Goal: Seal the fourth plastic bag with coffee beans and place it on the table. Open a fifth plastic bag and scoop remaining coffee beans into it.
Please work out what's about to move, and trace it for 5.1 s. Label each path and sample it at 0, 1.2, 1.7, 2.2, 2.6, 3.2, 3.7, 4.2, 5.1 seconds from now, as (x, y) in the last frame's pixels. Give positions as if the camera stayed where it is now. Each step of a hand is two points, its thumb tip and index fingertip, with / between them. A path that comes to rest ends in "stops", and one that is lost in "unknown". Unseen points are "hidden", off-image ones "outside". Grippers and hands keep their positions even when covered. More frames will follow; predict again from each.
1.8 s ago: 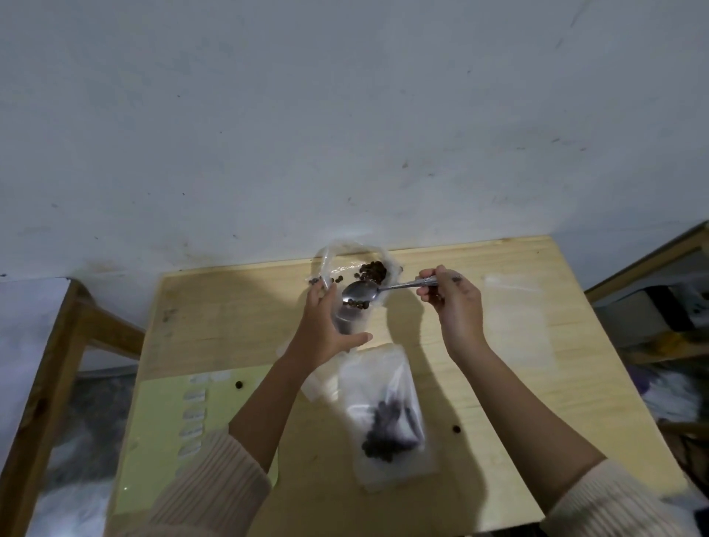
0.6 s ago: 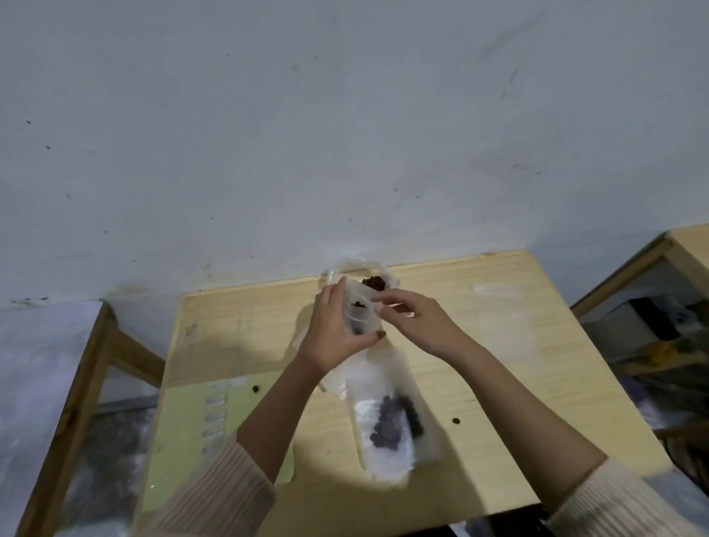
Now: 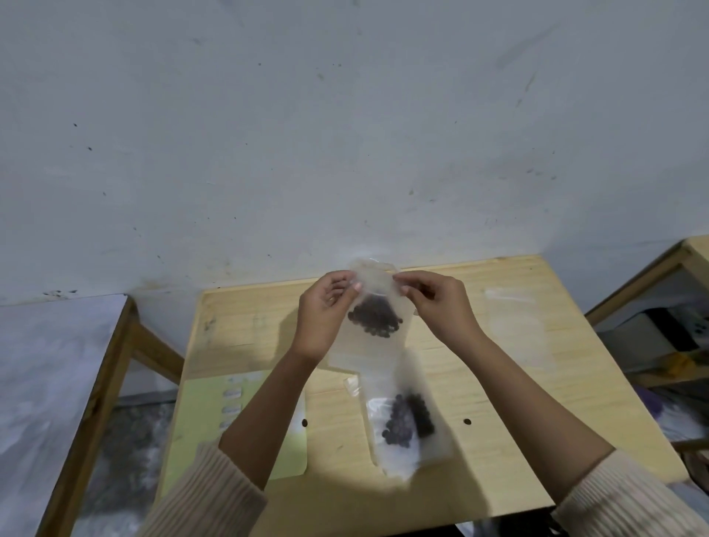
frosted zip pouch: (371, 319) (371, 342) (377, 348) (403, 369) (401, 391) (398, 405) stops
frosted zip pouch: (518, 329) (518, 329) (518, 329) (518, 329) (518, 329) (518, 329) (518, 329) (520, 329) (419, 297)
left hand: (357, 286)/(355, 272) (369, 306)/(370, 297) (362, 310)/(363, 294) (392, 335)/(389, 317) (371, 352)/(368, 335) (372, 325)/(364, 314) (510, 319)/(497, 300) (505, 328)/(489, 307) (403, 275)/(403, 259)
right hand: (404, 289)/(393, 277) (378, 304)/(388, 312) (406, 319)/(406, 311) (403, 331)/(407, 321) (405, 346)/(405, 335) (407, 318)/(399, 306) (544, 324)/(536, 308) (537, 325)/(539, 310) (427, 265)/(423, 259)

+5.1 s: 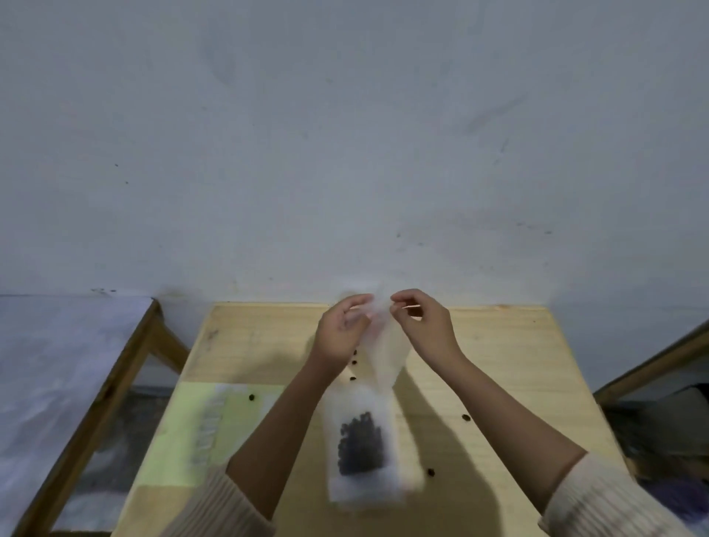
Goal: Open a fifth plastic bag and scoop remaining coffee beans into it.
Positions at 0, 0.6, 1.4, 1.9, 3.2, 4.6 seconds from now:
frosted zip pouch: (383, 338) (324, 332) (320, 342) (325, 359) (317, 355) (325, 357)
left hand: (369, 314)/(372, 299) (332, 335)/(330, 312) (317, 340)/(320, 323) (322, 341)/(326, 328) (335, 396)/(331, 300) (345, 371)/(325, 305)
right hand: (395, 307)/(391, 301) (325, 309)/(327, 310) (320, 327)/(320, 323) (330, 326)/(335, 341) (330, 343)/(334, 351) (310, 344)/(329, 323)

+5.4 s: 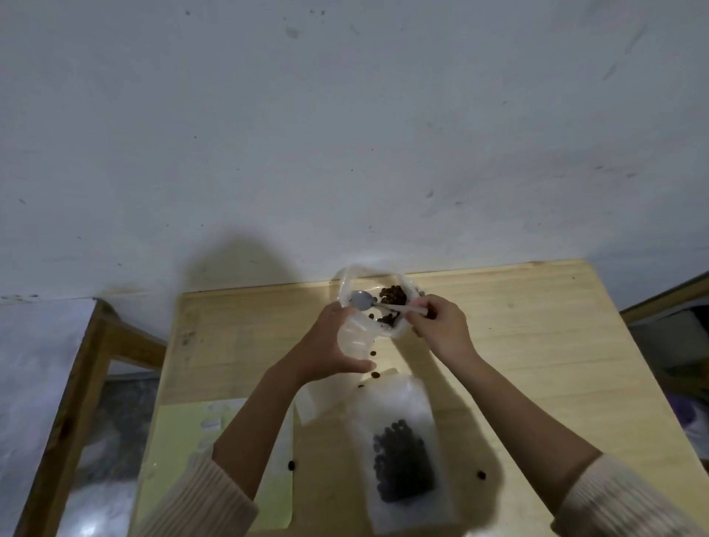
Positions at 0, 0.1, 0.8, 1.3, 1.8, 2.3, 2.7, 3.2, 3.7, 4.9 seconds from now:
metal spoon: (390, 307) (386, 304) (415, 296) (389, 320) (426, 313) (424, 304) (423, 295) (388, 322) (412, 311) (424, 310)
frosted zip pouch: (338, 363) (339, 365) (354, 359) (357, 373) (365, 368) (360, 371) (365, 373) (365, 380) stops
left hand: (375, 366)/(359, 307) (377, 359)/(360, 306) (392, 354)/(350, 297) (391, 373)/(359, 313) (393, 358)/(350, 311) (398, 363)/(358, 311) (408, 366)/(373, 315) (405, 376)/(368, 316) (393, 363)/(349, 310) (398, 364)/(357, 296)
right hand: (408, 312)/(405, 311) (402, 306)/(393, 302) (441, 307)/(429, 304) (422, 326)/(414, 336) (476, 317)/(473, 328) (449, 313)/(440, 302) (443, 308)/(432, 302) (419, 327)/(417, 340) (456, 317)/(452, 327) (458, 309)/(446, 312)

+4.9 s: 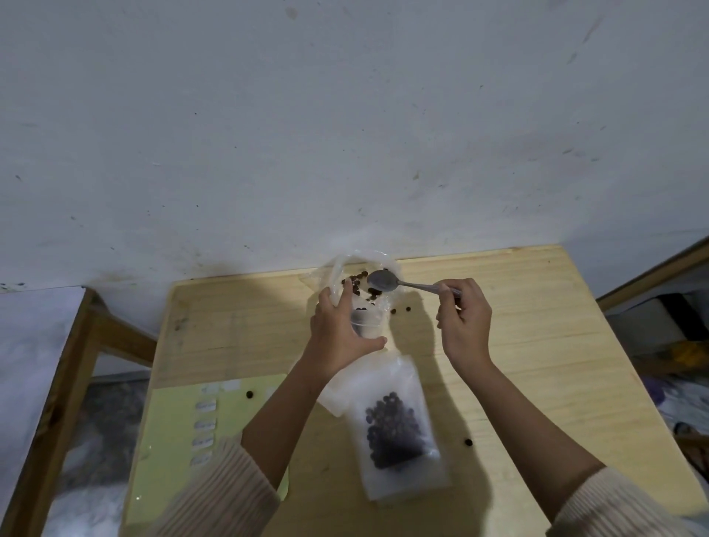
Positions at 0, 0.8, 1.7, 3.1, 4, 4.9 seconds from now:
metal spoon: (412, 286) (390, 292) (417, 275) (426, 288) (423, 270) (392, 303)
frosted zip pouch: (352, 357) (353, 349) (371, 345) (374, 341) (374, 344) (365, 355)
left hand: (388, 339)/(348, 277) (389, 333)/(346, 272) (409, 338)/(361, 274) (409, 333)/(357, 273) (414, 333)/(364, 274) (403, 344)/(361, 279)
right hand: (444, 284)/(433, 287) (419, 297)/(410, 300) (442, 283)/(431, 279) (475, 285)/(462, 285) (439, 281)/(433, 276) (423, 315)/(421, 322)

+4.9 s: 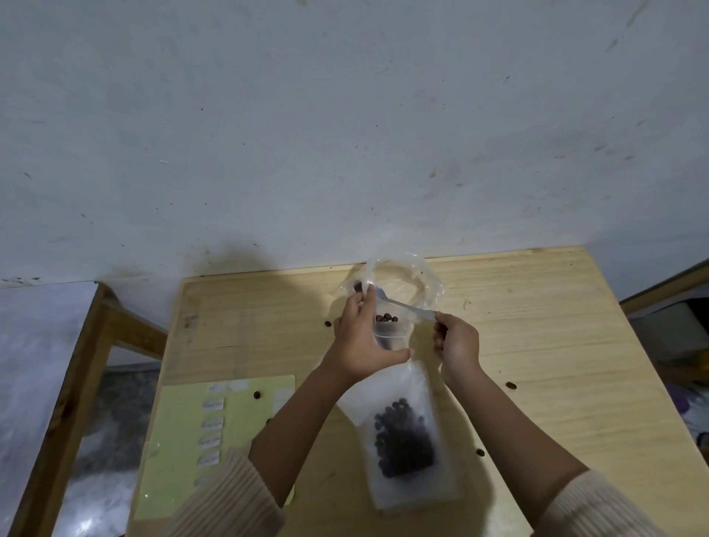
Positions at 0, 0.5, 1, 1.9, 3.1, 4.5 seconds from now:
metal spoon: (403, 306) (429, 293) (435, 280) (405, 302) (500, 302) (476, 293)
frosted zip pouch: (374, 360) (369, 358) (366, 356) (359, 354) (369, 358) (390, 327)
left hand: (414, 349)/(372, 281) (409, 343)/(359, 279) (405, 339)/(356, 276) (398, 342)/(359, 273) (409, 345)/(357, 282) (431, 315)/(363, 258)
right hand: (436, 319)/(434, 327) (480, 306)/(469, 306) (473, 288)/(458, 283) (441, 316)/(435, 321) (531, 323)/(520, 315) (406, 301)/(391, 286)

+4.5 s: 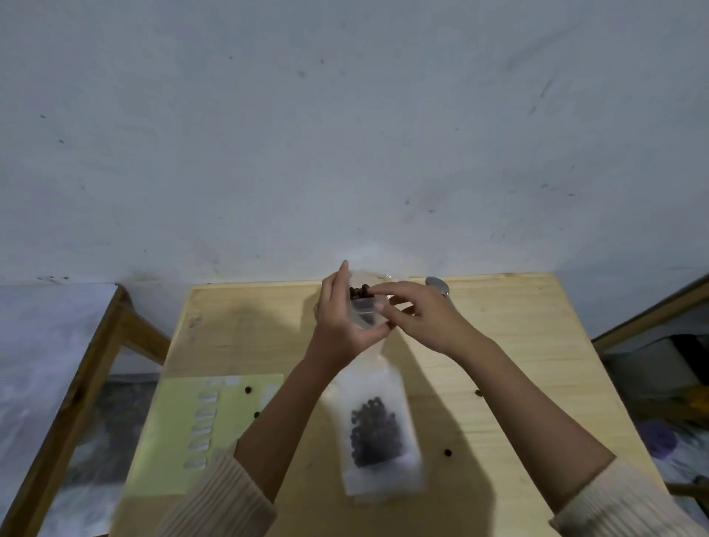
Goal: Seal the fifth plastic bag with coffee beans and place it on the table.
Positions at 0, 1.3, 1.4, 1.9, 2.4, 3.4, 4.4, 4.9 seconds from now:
frosted zip pouch: (363, 323) (317, 301) (319, 299) (305, 320) (232, 336) (120, 428) (122, 451) (127, 453)
small white sticker label: (213, 382) hidden hidden hidden hidden hidden (202, 389) (154, 402)
left hand: (397, 313)/(346, 267) (279, 245)/(286, 235) (282, 245)/(287, 236) (281, 281)/(281, 267) (225, 300)/(221, 284) (100, 382)/(95, 348) (96, 406)/(104, 386) (107, 404)/(109, 384)
right hand: (377, 301)/(366, 289) (349, 257)/(350, 232) (348, 257)/(350, 233) (322, 278)/(313, 276) (230, 295)/(233, 298) (184, 362)/(178, 363) (189, 381)/(183, 389) (138, 407)/(131, 405)

